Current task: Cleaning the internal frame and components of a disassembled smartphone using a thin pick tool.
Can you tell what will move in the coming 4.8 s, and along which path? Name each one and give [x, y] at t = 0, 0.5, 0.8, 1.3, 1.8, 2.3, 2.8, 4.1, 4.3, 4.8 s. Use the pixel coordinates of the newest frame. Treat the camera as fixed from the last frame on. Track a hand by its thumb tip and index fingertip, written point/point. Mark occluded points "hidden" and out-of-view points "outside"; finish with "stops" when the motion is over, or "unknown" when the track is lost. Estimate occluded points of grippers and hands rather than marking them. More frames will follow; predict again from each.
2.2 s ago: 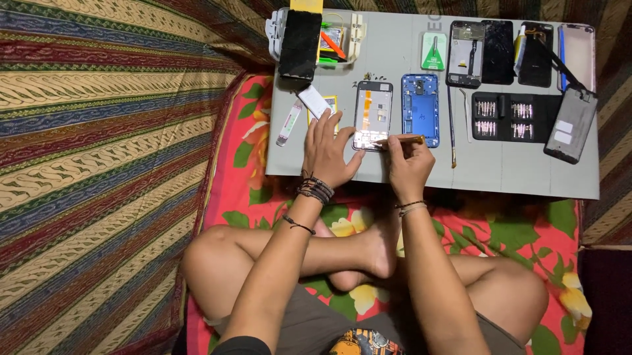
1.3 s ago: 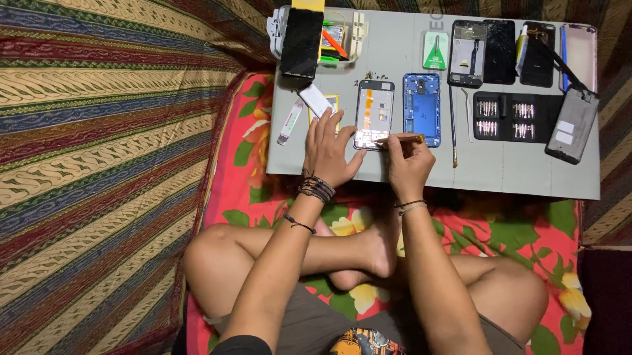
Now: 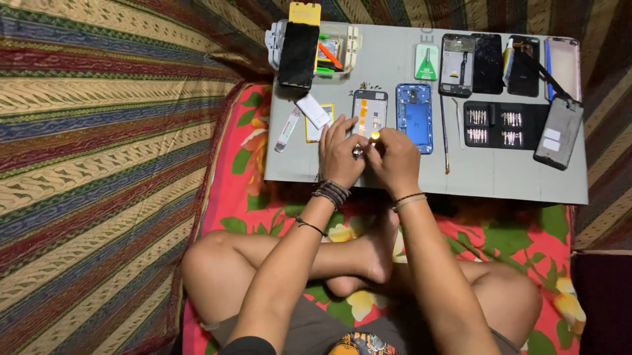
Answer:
right hand: [369, 142]/[377, 146] [370, 140]/[374, 141] [371, 138]/[372, 137] [373, 136]/[377, 136] [368, 138]/[373, 128] [371, 137]/[372, 132] stops

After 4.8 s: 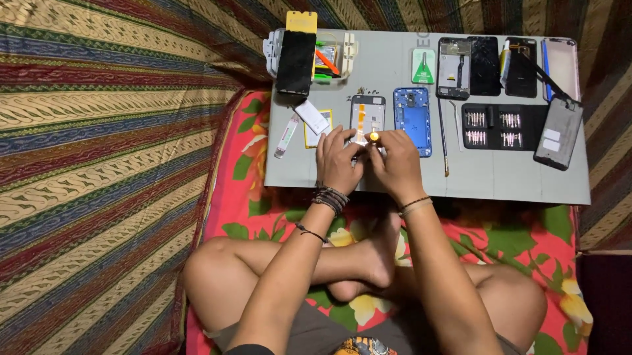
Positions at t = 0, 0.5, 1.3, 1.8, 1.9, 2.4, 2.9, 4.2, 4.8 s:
gold precision screwdriver: [371, 140] [371, 140] [371, 140] [372, 141] [371, 140] [368, 140] [367, 142] [411, 143] [448, 160]
left hand: [361, 157]/[361, 153] [361, 158]/[361, 153] [362, 157]/[361, 153] [359, 161]/[361, 151] [359, 162]/[361, 151] [364, 159]/[361, 151] [363, 159]/[362, 152] [346, 153]/[350, 137] [359, 156]/[359, 149]
right hand: [374, 145]/[369, 141] [374, 146]/[371, 146] [372, 144]/[371, 145] [372, 145]/[371, 141] [374, 145]/[371, 141] [372, 144]/[370, 141] [370, 146]/[369, 144] [418, 138]/[418, 137] [466, 156]/[455, 156]

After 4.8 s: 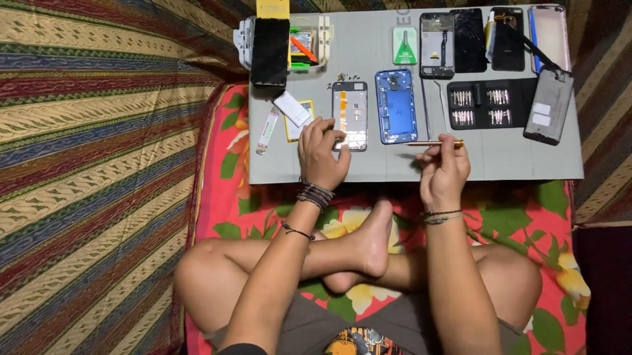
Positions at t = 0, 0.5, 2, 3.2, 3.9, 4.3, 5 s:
gold precision screwdriver: [436, 144] [438, 136] [437, 138] [434, 141] [433, 137] [425, 127] [419, 127]
left hand: [344, 146]/[343, 139] [352, 150]/[346, 142] [397, 142]/[395, 126] [402, 139]/[397, 135] [374, 129]/[371, 132] [339, 119]/[344, 119] [303, 129]/[312, 126]
right hand: [453, 138]/[443, 139] [451, 136]/[443, 133] [443, 129]/[443, 133] [444, 131]/[441, 138] [431, 138]/[427, 133] [425, 139]/[425, 120] [439, 134]/[439, 124]

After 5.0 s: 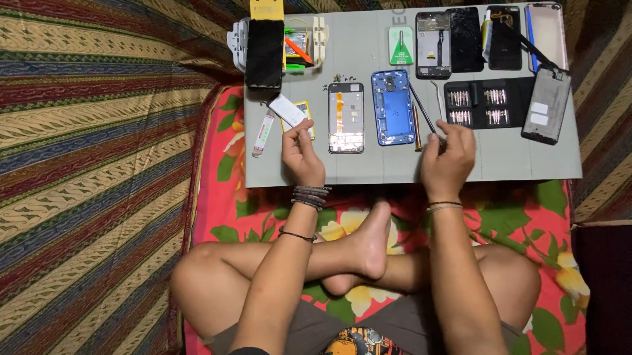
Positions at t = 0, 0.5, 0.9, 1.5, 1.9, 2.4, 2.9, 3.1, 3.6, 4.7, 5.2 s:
thin dark blue brush: [426, 116] [444, 119] [385, 171] [385, 168] [383, 168] [378, 176] [370, 178] [370, 181] [370, 180] [387, 163] [431, 130]
left hand: [299, 132]/[307, 128] [308, 132]/[314, 132] [330, 152]/[334, 149] [330, 151]/[334, 149] [332, 153]/[335, 151] [328, 150]/[335, 151] [328, 149]/[335, 151] [328, 149]/[335, 151] [327, 148]/[335, 150] [320, 145]/[324, 145] [310, 139]/[312, 141]
right hand: [436, 135]/[436, 124] [446, 138]/[452, 120] [358, 165]/[363, 162] [356, 163]/[360, 160] [357, 161]/[360, 159] [351, 168]/[348, 165] [353, 168]/[347, 161] [349, 171]/[343, 167] [353, 168]/[346, 162] [386, 158]/[374, 155] [435, 143]/[445, 132]

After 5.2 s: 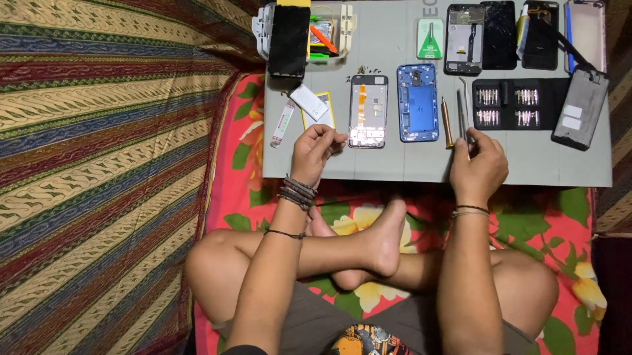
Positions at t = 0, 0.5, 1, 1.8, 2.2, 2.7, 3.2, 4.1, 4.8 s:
gold precision screwdriver: [446, 124] [446, 124] [444, 124] [380, 151] [360, 149] [354, 151] [355, 151] [357, 153] [360, 154]
right hand: [459, 142]/[470, 131] [460, 141]/[461, 136] [440, 146]/[449, 138] [380, 163]/[378, 156] [372, 160]/[365, 152] [369, 164]/[361, 156] stops

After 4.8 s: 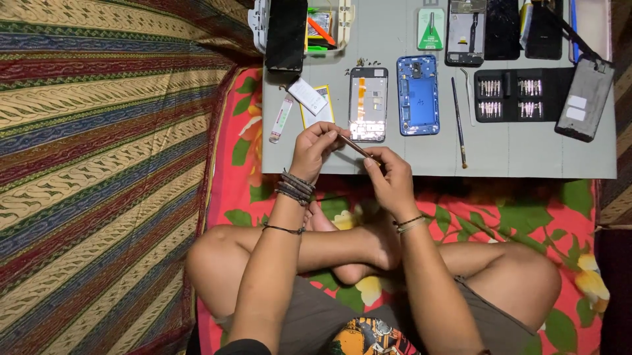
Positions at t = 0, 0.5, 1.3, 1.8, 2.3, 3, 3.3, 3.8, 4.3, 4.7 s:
gold precision screwdriver: [358, 149] [359, 148] [363, 142] [400, 129] [392, 134] [378, 136] [376, 135] [376, 135] [370, 126] [364, 123]
left hand: [335, 130]/[338, 131] [340, 132]/[343, 131] [343, 135]/[347, 131] [329, 131]/[326, 120] [356, 141]/[347, 130] [354, 144]/[345, 142] [354, 145]/[345, 143] [354, 146]/[345, 143] [354, 144]/[346, 143] [354, 141]/[345, 134]
right hand: [368, 160]/[363, 154] [368, 159]/[363, 153] [363, 146]/[358, 136] [390, 124]/[388, 119] [380, 130]/[377, 127] [365, 131]/[362, 130] [364, 131]/[362, 130] [363, 132]/[361, 131] [362, 126]/[361, 126] [351, 127]/[358, 128]

